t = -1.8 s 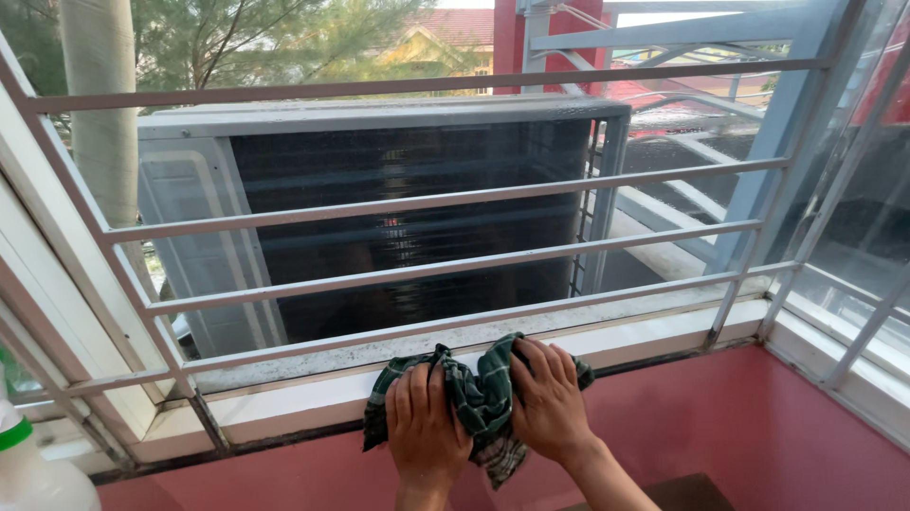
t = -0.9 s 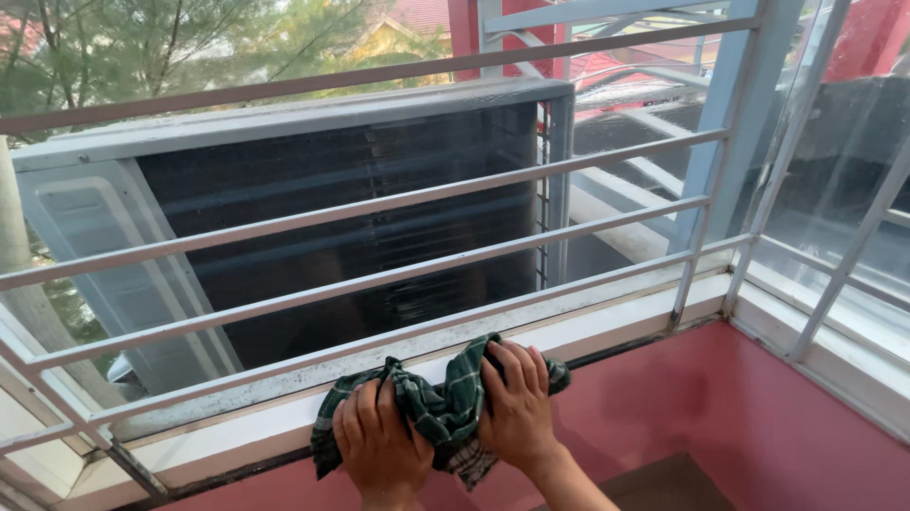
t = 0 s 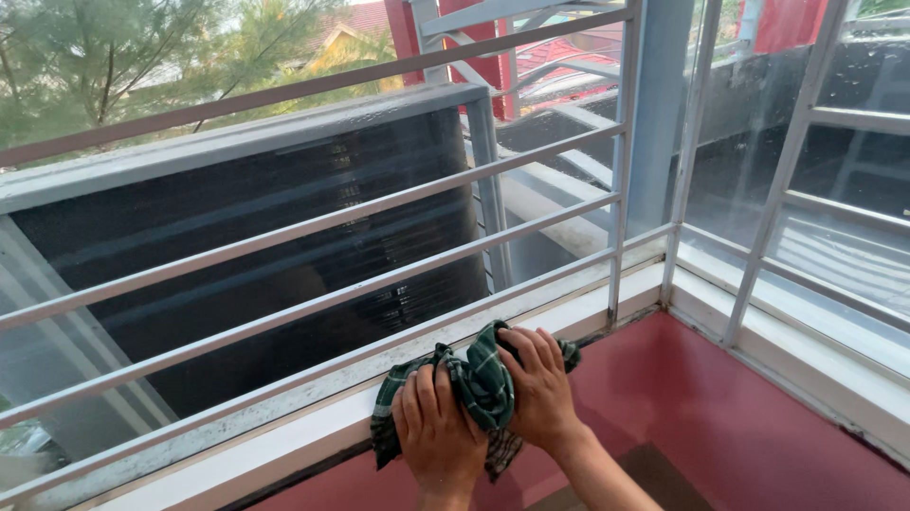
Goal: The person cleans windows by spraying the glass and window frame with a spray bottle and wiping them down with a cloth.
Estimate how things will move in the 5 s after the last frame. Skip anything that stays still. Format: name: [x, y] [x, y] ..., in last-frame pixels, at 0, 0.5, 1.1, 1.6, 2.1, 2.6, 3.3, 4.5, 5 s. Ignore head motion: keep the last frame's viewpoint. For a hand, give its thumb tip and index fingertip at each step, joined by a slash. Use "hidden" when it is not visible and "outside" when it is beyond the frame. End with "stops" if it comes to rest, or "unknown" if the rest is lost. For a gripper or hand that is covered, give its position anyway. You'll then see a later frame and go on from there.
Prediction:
green plaid cloth: [481, 387] [492, 382] [497, 385] [450, 405] [407, 425] [381, 435] [413, 415] [411, 422] [379, 462]
left hand: [465, 393]/[440, 365] [462, 391]/[439, 366] [463, 395]/[441, 366] [407, 420]/[392, 390] [335, 446]/[319, 418] [331, 446]/[313, 420] [334, 444]/[317, 419] [356, 432]/[337, 411] [372, 455]/[366, 434]
right hand: [492, 380]/[495, 341] [534, 344]/[539, 313] [525, 352]/[532, 318] [490, 363]/[493, 334] [477, 377]/[477, 343] [416, 400]/[424, 362] [509, 346]/[509, 326] [458, 386]/[457, 353] [390, 435]/[380, 401]

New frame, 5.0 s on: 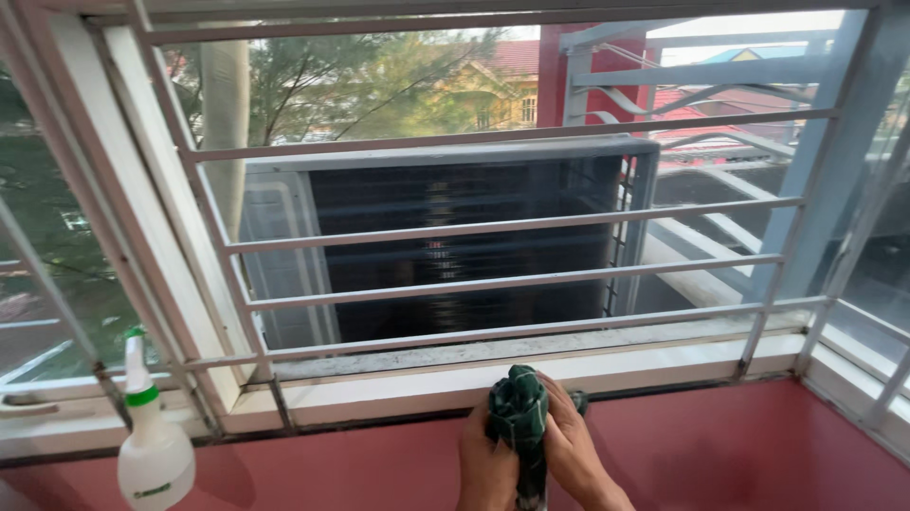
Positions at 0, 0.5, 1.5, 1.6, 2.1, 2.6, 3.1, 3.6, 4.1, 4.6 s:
green plaid cloth: [522, 419] [475, 457] [484, 445] [464, 446] [431, 453] [759, 485] outside outside outside outside
white spray bottle with green nozzle: [151, 437] [151, 437] [152, 417] [161, 429] outside [520, 492] [687, 499] [771, 505] outside outside
left hand: [520, 411]/[511, 396] [443, 484]/[433, 433] [132, 388]/[119, 388] [141, 395]/[131, 400] [284, 447]/[286, 455] [533, 438]/[545, 416] [720, 450]/[740, 433] [812, 462]/[842, 456] outside outside
right hand: [537, 398]/[526, 374] [483, 423]/[483, 405] [489, 407]/[495, 394] [464, 404]/[475, 391] [416, 431]/[440, 403] [766, 436]/[778, 400] outside outside outside outside

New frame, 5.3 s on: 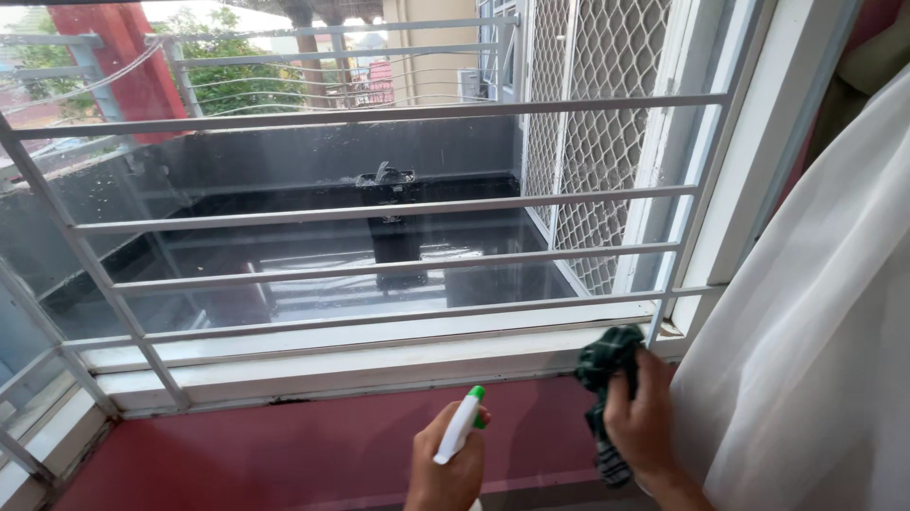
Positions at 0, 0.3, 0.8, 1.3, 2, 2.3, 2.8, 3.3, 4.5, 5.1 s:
green plaid cloth: [609, 386] [692, 364] [663, 360] [622, 347] [606, 359] [486, 372] [357, 383] [231, 404] [380, 392] [560, 403]
white spray bottle with green nozzle: [459, 468] [529, 465] [489, 466] [422, 484] outside outside outside outside outside [381, 508]
left hand: [471, 432]/[481, 415] [552, 417]/[555, 419] [506, 417]/[503, 430] [438, 432]/[445, 438] [336, 454]/[342, 463] [287, 478]/[296, 475] [196, 498]/[206, 494] outside/[117, 499] [209, 501]/[218, 487] [405, 442]/[415, 441]
right hand: [618, 373]/[632, 351] [703, 345]/[712, 321] [663, 350]/[673, 321] [623, 354]/[619, 318] [570, 354]/[569, 327] [447, 378]/[440, 349] [324, 413]/[309, 356] [198, 413]/[177, 365] [344, 404]/[336, 367] [544, 361]/[556, 339]

